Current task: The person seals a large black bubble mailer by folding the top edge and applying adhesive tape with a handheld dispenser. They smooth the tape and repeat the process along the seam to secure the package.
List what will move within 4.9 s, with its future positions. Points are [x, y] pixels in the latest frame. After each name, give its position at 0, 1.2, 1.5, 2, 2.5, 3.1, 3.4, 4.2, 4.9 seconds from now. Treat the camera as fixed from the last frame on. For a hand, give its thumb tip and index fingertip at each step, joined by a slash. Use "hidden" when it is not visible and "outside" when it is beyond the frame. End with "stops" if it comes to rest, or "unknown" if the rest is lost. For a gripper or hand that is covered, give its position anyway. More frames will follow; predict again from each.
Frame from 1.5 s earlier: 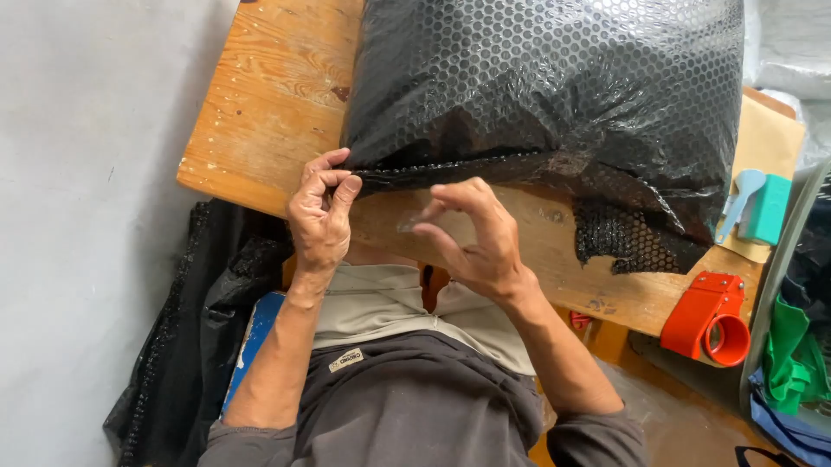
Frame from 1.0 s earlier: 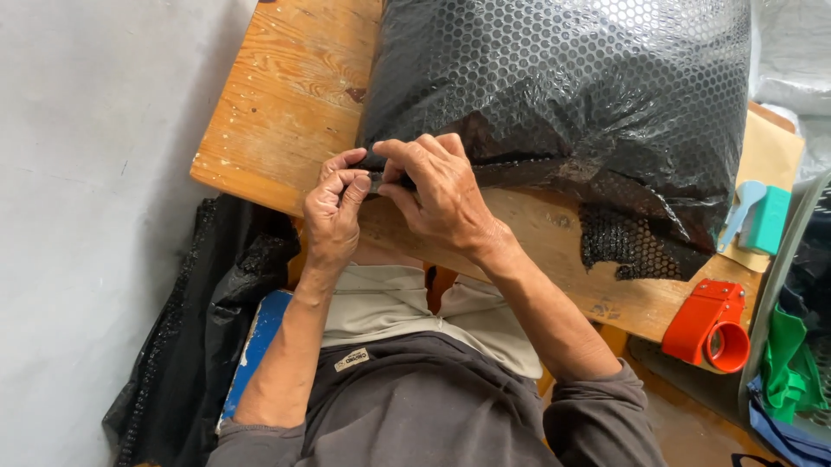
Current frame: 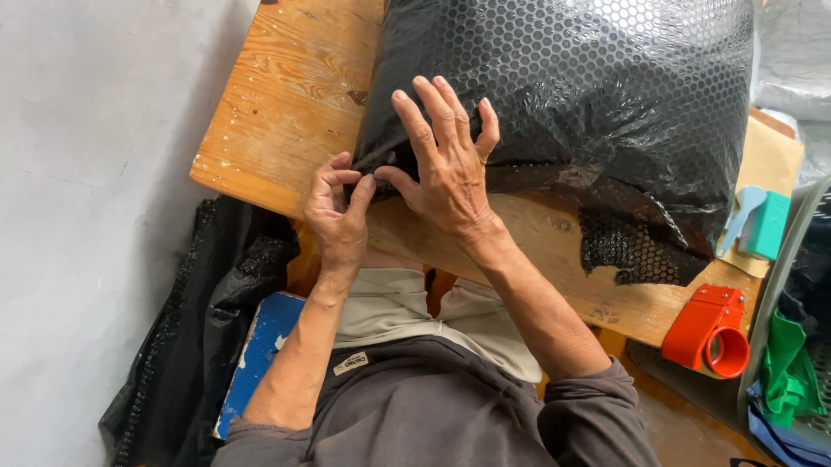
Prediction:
large black bubble mailer: [562, 88] [558, 85] [559, 81] [558, 77] [560, 83] [564, 84] [565, 86] [558, 99] [566, 105]
left hand: [367, 180]/[357, 178] [371, 144]/[354, 151] [369, 145]/[353, 151] [364, 148]/[353, 150] [368, 162]/[352, 151] [346, 164]/[357, 157] [355, 154]/[356, 150] [372, 178]/[334, 151] [475, 172]/[468, 170]
right hand: [377, 161]/[399, 98] [394, 142]/[411, 96] [375, 165]/[405, 96] [379, 152]/[400, 101] [390, 181]/[399, 105] [411, 178]/[398, 111] [393, 160]/[405, 105] [522, 185]/[561, 150] [571, 261]/[597, 246]

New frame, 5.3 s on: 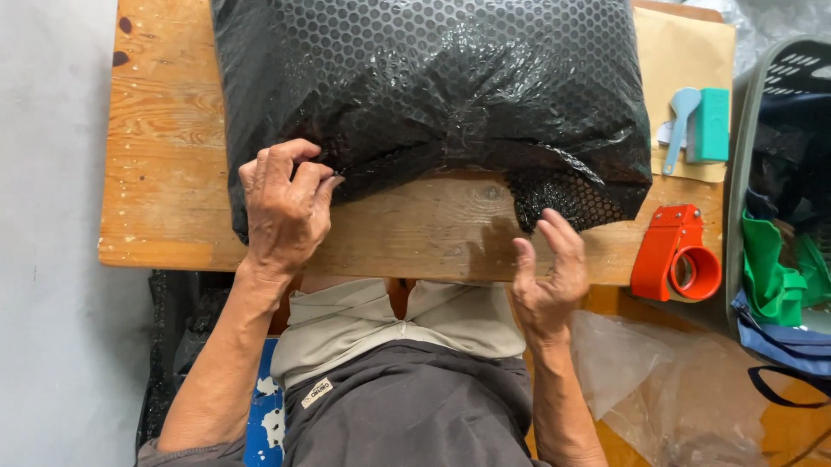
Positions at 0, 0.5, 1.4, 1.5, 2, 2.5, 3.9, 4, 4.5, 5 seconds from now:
large black bubble mailer: [435, 70] [431, 73] [428, 93] stops
red tape dispenser: [675, 256] [681, 248] [452, 316] [446, 315] [431, 325] [435, 332] [615, 304] [660, 283] [679, 249] [679, 249]
piece of clear tape: hidden hidden [426, 266] [420, 264] [416, 275] [416, 272] [502, 296] [485, 271] [471, 238] [429, 252]
left hand: [336, 170]/[325, 179] [333, 159]/[340, 162] [391, 254]/[415, 241] [392, 255]/[410, 240] [412, 268]/[402, 244] [410, 266]/[399, 245] [492, 340]/[480, 265] [475, 330]/[457, 247] [393, 273]/[442, 211] [378, 337]/[396, 212]
right hand: [516, 239]/[540, 222] [647, 253]/[683, 260] [447, 331]/[448, 316] [439, 330]/[441, 314] [419, 353]/[434, 335] [419, 364]/[434, 344] [587, 301]/[602, 307] [626, 281]/[660, 295] [642, 249]/[662, 243] [450, 259]/[442, 263]

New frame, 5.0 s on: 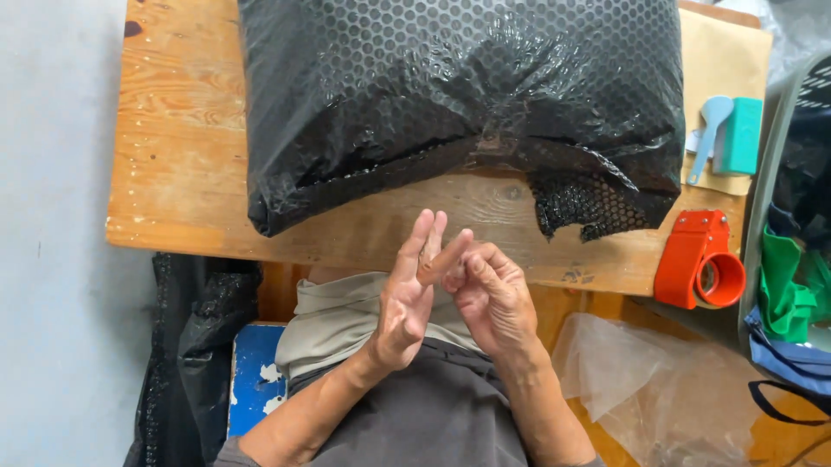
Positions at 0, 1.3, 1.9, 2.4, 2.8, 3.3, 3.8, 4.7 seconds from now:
large black bubble mailer: [464, 67] [439, 63] [437, 67] [438, 66] [444, 66] [444, 58] [447, 47] [450, 44]
piece of clear tape: [457, 252] [338, 221] [305, 212] [300, 194] [343, 179] [343, 173] [351, 165] [347, 149]
left hand: [410, 341]/[426, 209] [359, 166]/[370, 154] [363, 175]/[355, 137] [376, 200]/[357, 137] [370, 182]/[357, 137] [373, 176]/[360, 147] [366, 169]/[349, 138] [378, 140]/[302, 98]
right hand: [473, 259]/[465, 263] [403, 196]/[416, 194] [366, 187]/[389, 183] [364, 162]/[380, 171] [382, 175]/[429, 110] [380, 161]/[400, 166] [382, 158]/[402, 161] [383, 129]/[419, 120]

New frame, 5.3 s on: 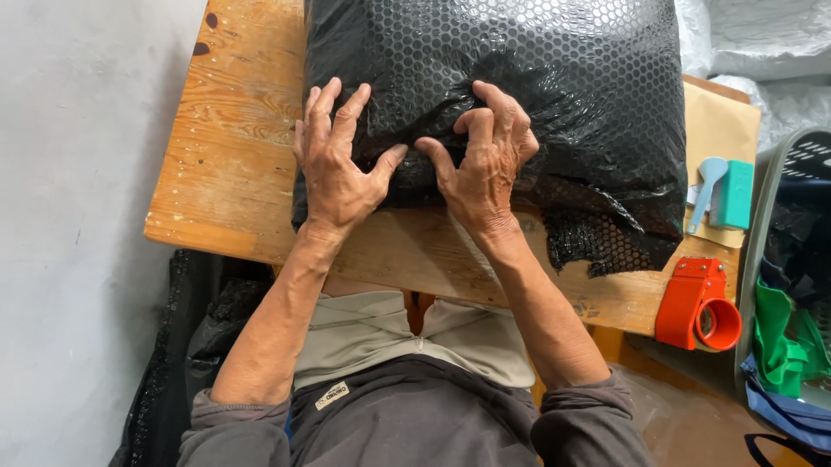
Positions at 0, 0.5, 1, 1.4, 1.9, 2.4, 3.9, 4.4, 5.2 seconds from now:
large black bubble mailer: [493, 88] [492, 88] [491, 88] [490, 87] [495, 90] [494, 86] [412, 90] [428, 88] [433, 87]
left hand: [405, 151]/[366, 89] [400, 144]/[365, 90] [401, 150]/[362, 91] [419, 165]/[362, 92] [396, 163]/[363, 89] [394, 182]/[364, 90] [416, 188]/[403, 147] [548, 192]/[562, 187] [552, 185]/[562, 184]
right hand: [418, 137]/[460, 132] [387, 195]/[397, 153] [395, 165]/[447, 139] [434, 139]/[460, 133] [425, 158]/[456, 131] [436, 175]/[457, 129] [580, 248]/[602, 213] [561, 249]/[561, 244] [559, 245]/[587, 230]

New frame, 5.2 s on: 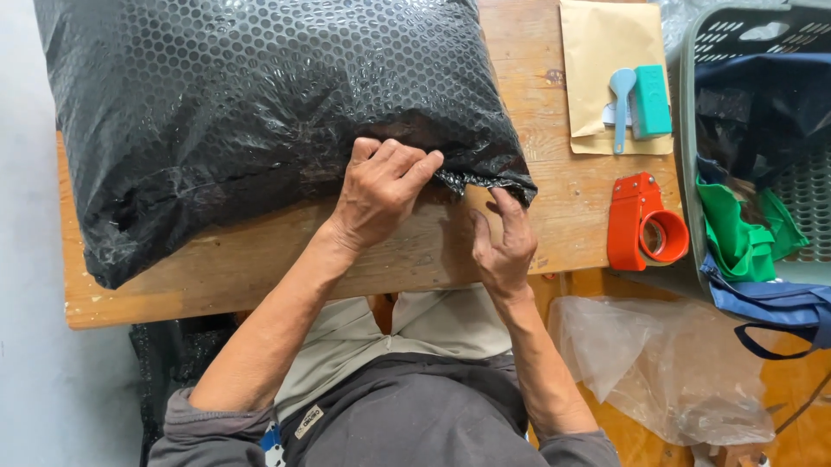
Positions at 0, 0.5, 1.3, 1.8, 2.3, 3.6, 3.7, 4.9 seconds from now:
left hand: [426, 161]/[437, 156] [432, 164]/[434, 175] [435, 166]/[443, 171] [423, 160]/[440, 171] [427, 162]/[451, 164] [432, 161]/[437, 159] [427, 159]/[436, 161] [429, 157]/[425, 128]
right hand: [473, 212]/[494, 189] [467, 186]/[466, 179] [462, 200]/[484, 183] [447, 207]/[470, 184] [452, 182]/[458, 179] [510, 198]/[531, 194] [512, 193]/[528, 188] [440, 161]/[471, 155]

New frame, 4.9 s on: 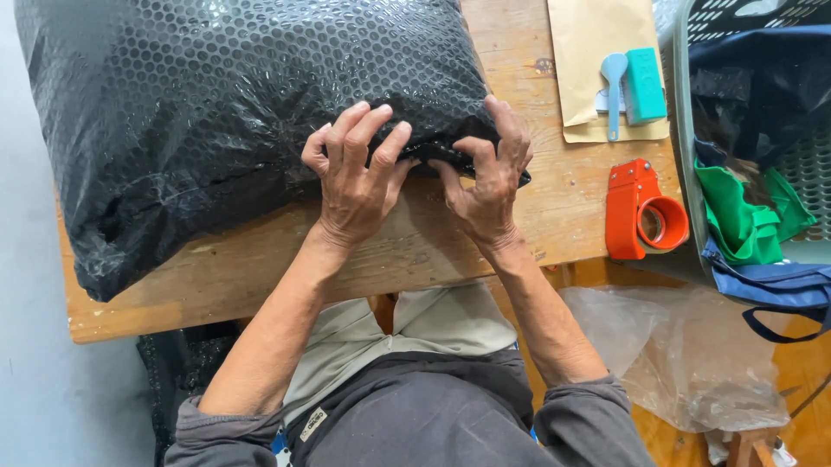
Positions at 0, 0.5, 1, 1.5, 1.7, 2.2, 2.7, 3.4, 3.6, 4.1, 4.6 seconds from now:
left hand: [415, 152]/[407, 123] [408, 182]/[386, 153] [404, 151]/[389, 120] [407, 148]/[391, 121] [406, 144]/[390, 122] [406, 144]/[391, 126] [407, 143]/[392, 124] [406, 147]/[391, 124] [424, 180]/[395, 129] [414, 151]/[385, 115] [413, 151]/[387, 122]
right hand: [427, 155]/[458, 148] [441, 173]/[447, 168] [451, 135]/[461, 142] [456, 132]/[482, 137] [523, 157]/[541, 157] [567, 239]/[584, 237] [458, 197]/[514, 181] [426, 159]/[443, 166] [420, 154]/[442, 163] [466, 182]/[520, 160] [492, 173]/[492, 171]

